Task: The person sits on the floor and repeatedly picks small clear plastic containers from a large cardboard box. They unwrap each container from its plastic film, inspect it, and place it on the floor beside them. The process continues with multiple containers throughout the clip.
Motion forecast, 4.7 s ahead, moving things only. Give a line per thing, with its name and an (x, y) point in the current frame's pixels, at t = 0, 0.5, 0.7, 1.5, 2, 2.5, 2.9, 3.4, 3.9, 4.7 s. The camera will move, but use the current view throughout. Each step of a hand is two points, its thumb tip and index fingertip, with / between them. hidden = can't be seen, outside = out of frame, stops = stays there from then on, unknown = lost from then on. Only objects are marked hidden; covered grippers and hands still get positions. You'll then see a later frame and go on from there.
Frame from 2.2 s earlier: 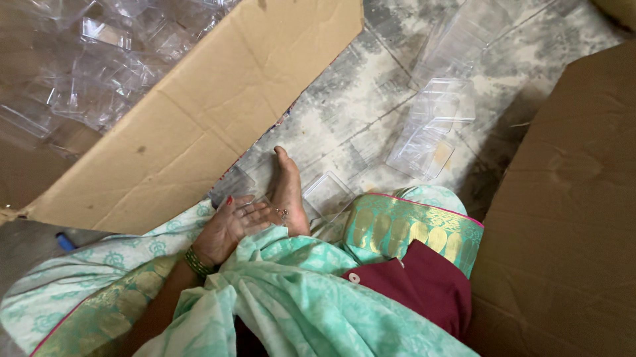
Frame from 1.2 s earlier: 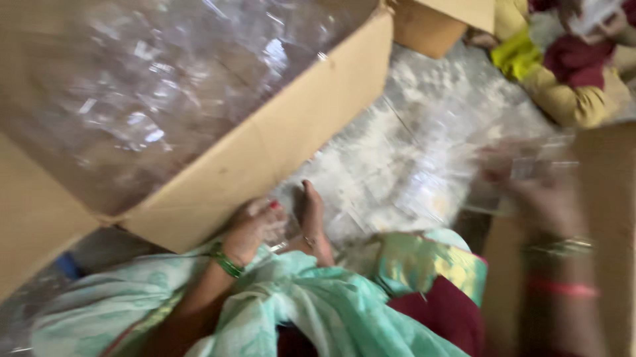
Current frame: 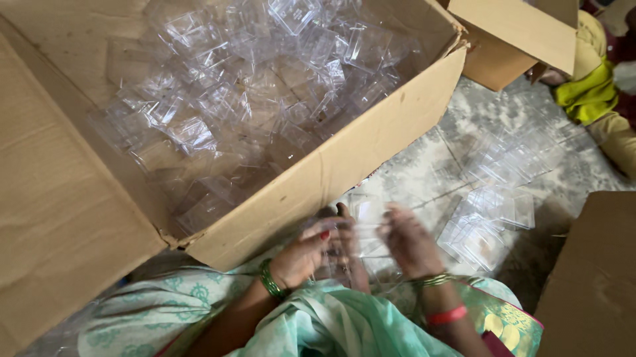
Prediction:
clear plastic container: (336, 248) (332, 254) (335, 247) (332, 247) (328, 243) (328, 244) (329, 244) (321, 248) (334, 251) (339, 257)
left hand: (325, 234)/(342, 222) (339, 247)/(342, 233) (334, 243)/(327, 221) (328, 236)/(326, 215) (305, 218)/(317, 213) (309, 218)/(321, 218) (312, 222)/(320, 213) (323, 235)/(341, 229) (340, 289)/(329, 214) (334, 305)/(338, 218)
right hand: (397, 213)/(389, 207) (345, 242)/(338, 218) (351, 238)/(344, 214) (336, 256)/(342, 210) (324, 264)/(340, 216) (323, 270)/(339, 216) (321, 265)/(339, 212) (324, 289)/(338, 215) (338, 285)/(343, 218) (341, 296)/(347, 217)

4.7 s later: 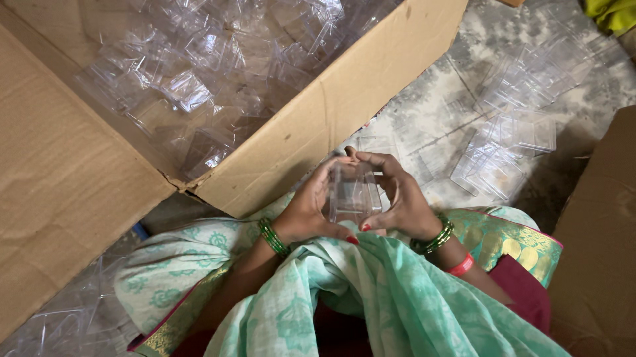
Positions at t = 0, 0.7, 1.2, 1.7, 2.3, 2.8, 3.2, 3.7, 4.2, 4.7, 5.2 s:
clear plastic container: (353, 192) (352, 190) (349, 190) (354, 193) (367, 197) (543, 183) (530, 173) stops
clear plastic container: hidden hidden hidden hidden hidden (397, 201) (397, 201) (397, 201) (397, 201) (406, 187) (355, 190)
left hand: (352, 237)/(349, 156) (357, 231)/(342, 157) (355, 233)/(337, 158) (348, 225)/(343, 167) (346, 203)/(349, 179) (343, 205)/(337, 183) (342, 206)/(335, 186) (341, 207)/(334, 184) (351, 216)/(342, 187) (347, 203)/(338, 177) (344, 194)/(346, 157)
right hand: (359, 228)/(358, 152) (347, 230)/(355, 152) (347, 226)/(354, 150) (342, 221)/(359, 155) (392, 190)/(381, 176) (569, 170)/(550, 175) (537, 163)/(570, 167) (354, 155)/(391, 124) (389, 184)/(423, 139) (386, 197)/(413, 159) (371, 214)/(366, 160)

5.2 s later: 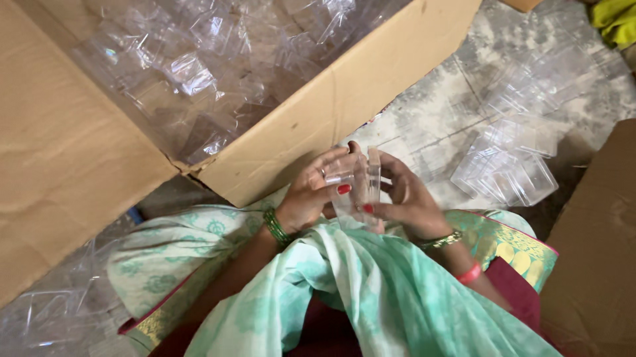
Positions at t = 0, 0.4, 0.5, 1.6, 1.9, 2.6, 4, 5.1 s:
clear plastic container: (356, 185) (351, 186) (351, 186) (356, 188) (356, 190) (351, 184) (340, 185) (470, 181)
left hand: (343, 190)/(346, 152) (344, 195)/(346, 150) (344, 195)/(345, 149) (348, 219)/(351, 158) (349, 219)/(353, 161) (346, 221)/(346, 153) (323, 176)/(336, 147) (333, 163)/(333, 127)
right hand: (369, 211)/(367, 157) (366, 221)/(370, 159) (365, 222)/(369, 158) (366, 228)/(368, 160) (366, 231)/(367, 159) (358, 229)/(363, 154) (334, 223)/(355, 157) (388, 170)/(414, 131)

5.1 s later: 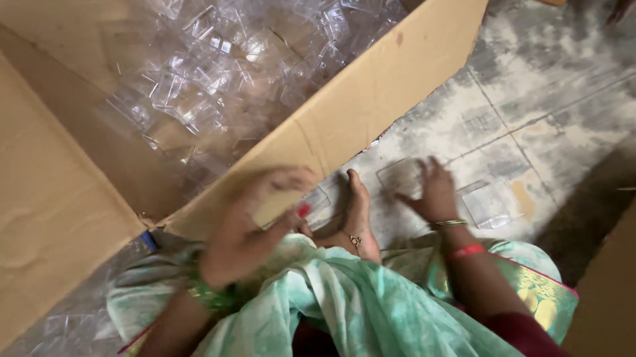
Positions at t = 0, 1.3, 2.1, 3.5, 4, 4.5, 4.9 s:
clear plastic lid: (400, 178) (399, 176) (397, 181) (419, 193) (391, 198) (410, 197) (368, 214)
clear plastic container: hidden hidden hidden (375, 230) (369, 230) (364, 238) (352, 224)
left hand: (300, 209)/(300, 172) (270, 89)/(223, 80) (275, 128)/(268, 134) (366, 216)/(368, 214) (345, 198)/(357, 196) (353, 241)/(364, 216) (358, 253)/(343, 195)
right hand: (397, 192)/(424, 151) (385, 193)/(394, 158) (383, 187)/(386, 156) (431, 191)/(394, 157) (417, 192)/(371, 177) (444, 197)/(398, 167) (379, 231)/(369, 182)

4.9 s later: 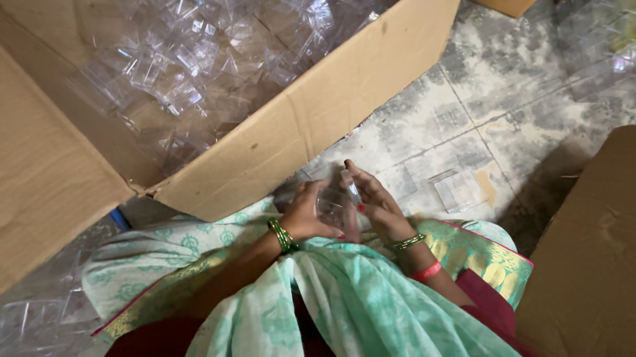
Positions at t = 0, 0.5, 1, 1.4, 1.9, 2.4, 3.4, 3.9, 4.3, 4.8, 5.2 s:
clear plastic lid: (352, 191) (344, 203) (347, 208) (348, 211) (346, 208) (346, 208) (346, 207) (348, 208) (349, 210) (377, 197) (386, 181)
clear plastic container: (333, 209) (332, 211) (331, 211) (331, 212) (329, 209) (329, 209) (328, 208) (331, 209) (332, 211) (332, 203) outside
left hand: (339, 236)/(325, 181) (336, 243)/(332, 181) (340, 244)/(336, 180) (340, 244)/(339, 183) (338, 243)/(337, 181) (336, 242)/(335, 182) (337, 241)/(336, 180) (339, 242)/(337, 182) (341, 243)/(339, 182) (340, 235)/(333, 165) outside
right hand: (361, 209)/(351, 165) (345, 229)/(341, 177) (361, 242)/(347, 182) (359, 241)/(346, 185) (356, 240)/(344, 184) (352, 240)/(344, 184) (351, 242)/(345, 184) (352, 242)/(349, 180) (356, 246)/(347, 182) (379, 217)/(375, 164) (385, 200)/(378, 157)

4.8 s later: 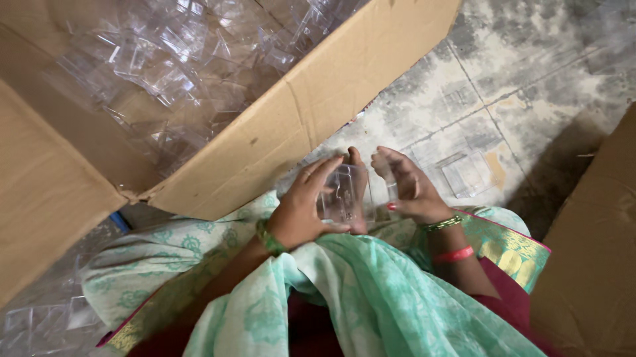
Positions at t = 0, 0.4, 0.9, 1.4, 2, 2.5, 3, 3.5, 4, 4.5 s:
clear plastic lid: (386, 186) (394, 168) (398, 180) (375, 189) (361, 200) (357, 197) (367, 176) (374, 185) (372, 190) (371, 191)
clear plastic container: (340, 195) outside (17, 323) hidden hidden hidden hidden hidden hidden hidden
clear plastic container: hidden hidden hidden hidden hidden (81, 61) (178, 27) (344, 186) (344, 191) (346, 192)
left hand: (349, 228)/(339, 155) outside (28, 285)/outside (5, 109)/outside (137, 116)/(84, 45) (115, 97)/(98, 60) (191, 64)/(149, 8) (357, 214)/(342, 163) (355, 226)/(342, 166) (359, 226)/(341, 166)
right hand: (388, 208)/(382, 151) (393, 189)/(384, 143) (395, 183)/(391, 143) (372, 190)/(360, 155) (359, 206)/(341, 172) (366, 199)/(341, 175) (380, 181)/(354, 149) (382, 209)/(365, 154) (378, 219)/(366, 155) (375, 223)/(367, 157)

